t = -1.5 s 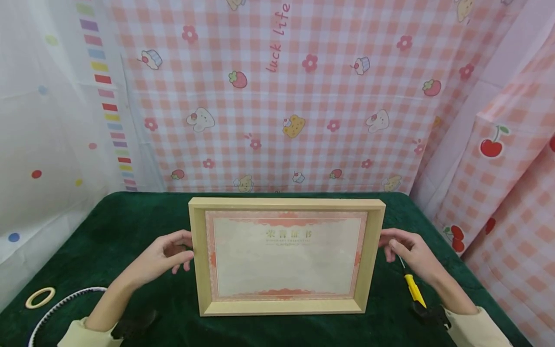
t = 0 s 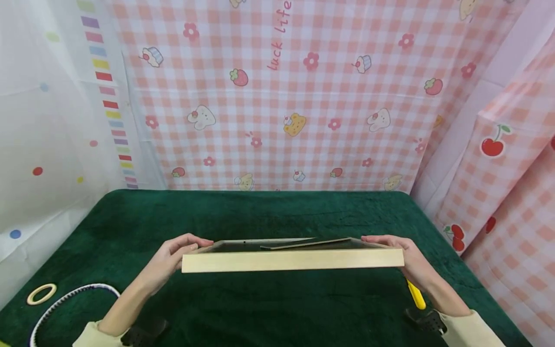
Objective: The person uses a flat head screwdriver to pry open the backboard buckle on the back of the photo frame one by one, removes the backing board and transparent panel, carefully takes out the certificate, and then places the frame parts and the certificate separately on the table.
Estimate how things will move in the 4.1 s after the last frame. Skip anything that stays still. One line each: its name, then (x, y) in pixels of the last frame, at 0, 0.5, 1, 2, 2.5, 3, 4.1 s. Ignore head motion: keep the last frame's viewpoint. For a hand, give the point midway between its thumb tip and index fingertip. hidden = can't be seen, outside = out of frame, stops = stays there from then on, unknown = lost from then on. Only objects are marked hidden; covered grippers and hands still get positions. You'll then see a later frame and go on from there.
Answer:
wooden photo frame with certificate: (291, 254) (288, 267) (287, 276) stops
left hand: (206, 241) (215, 256) (223, 262) (227, 251) (222, 276) (213, 257) (237, 230)
right hand: (369, 236) (360, 248) (351, 257) (341, 229) (343, 231) (353, 249) (338, 272)

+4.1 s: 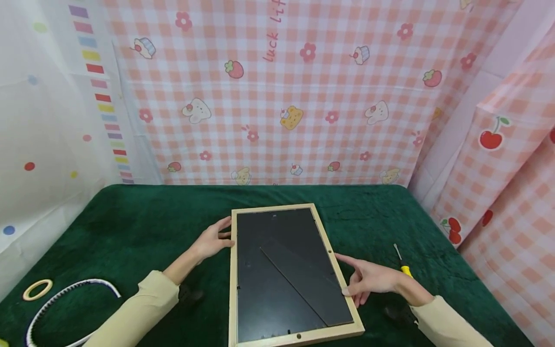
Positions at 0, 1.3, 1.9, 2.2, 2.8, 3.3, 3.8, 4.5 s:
yellow-handled flat head screwdriver: (405, 269) (405, 269) (394, 262) (385, 246) (353, 217) (314, 203) (281, 216) (269, 226)
right hand: (335, 266) (381, 256) (391, 265) (389, 240) (366, 203) (319, 191) (287, 206) (277, 217)

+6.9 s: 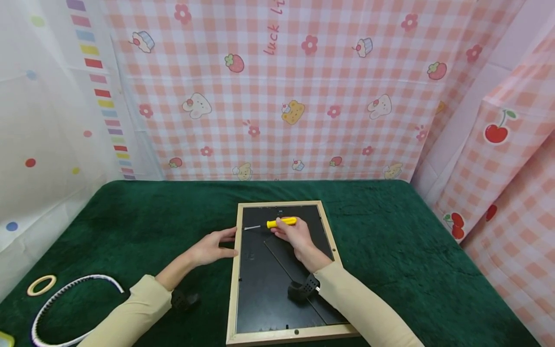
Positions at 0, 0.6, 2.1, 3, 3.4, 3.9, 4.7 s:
yellow-handled flat head screwdriver: (272, 225) (270, 223) (248, 205) (250, 205) (253, 212) (272, 204) (279, 262)
right hand: (277, 217) (276, 215) (245, 204) (247, 204) (251, 211) (271, 200) (282, 253)

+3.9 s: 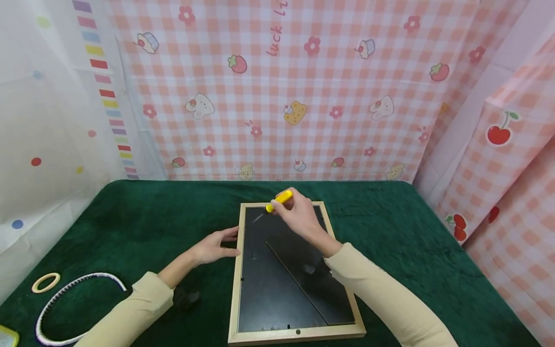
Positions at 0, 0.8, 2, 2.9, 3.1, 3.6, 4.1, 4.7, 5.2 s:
yellow-handled flat head screwdriver: (274, 204) (281, 262) (275, 270) (260, 261) (255, 259) (243, 255) (240, 255) (254, 254) (267, 240)
right hand: (273, 200) (284, 253) (278, 260) (258, 255) (252, 256) (239, 253) (235, 253) (250, 252) (264, 236)

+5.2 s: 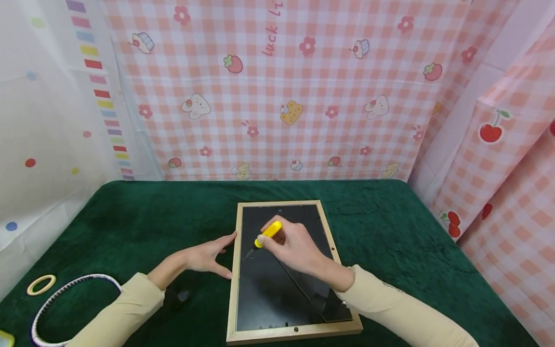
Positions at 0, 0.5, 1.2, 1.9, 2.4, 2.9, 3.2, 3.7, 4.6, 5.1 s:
wooden photo frame with certificate: (285, 263) (285, 263) (285, 263) (286, 263) (290, 264) (289, 264) (290, 264) (272, 253) (293, 262) (297, 265)
yellow-handled flat head screwdriver: (264, 239) (308, 219) (329, 218) (318, 210) (319, 210) (340, 246) (345, 253) (355, 263) (359, 222) (350, 214)
left hand: (238, 247) (238, 248) (240, 274) (242, 301) (254, 280) (246, 208) (246, 210) (217, 210) (220, 261) (227, 290)
right hand: (261, 235) (307, 211) (328, 210) (318, 201) (317, 200) (334, 230) (338, 239) (348, 245) (354, 212) (346, 203)

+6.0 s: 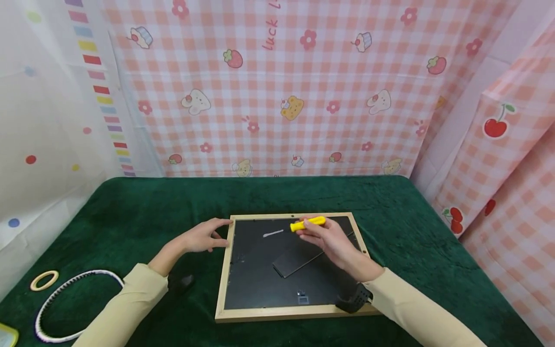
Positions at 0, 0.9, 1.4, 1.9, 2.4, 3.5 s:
yellow-handled flat head screwdriver: (297, 227) (264, 254) (265, 254) (262, 254) (257, 248) (254, 248)
right hand: (300, 217) (268, 244) (269, 244) (266, 246) (256, 240) (253, 240)

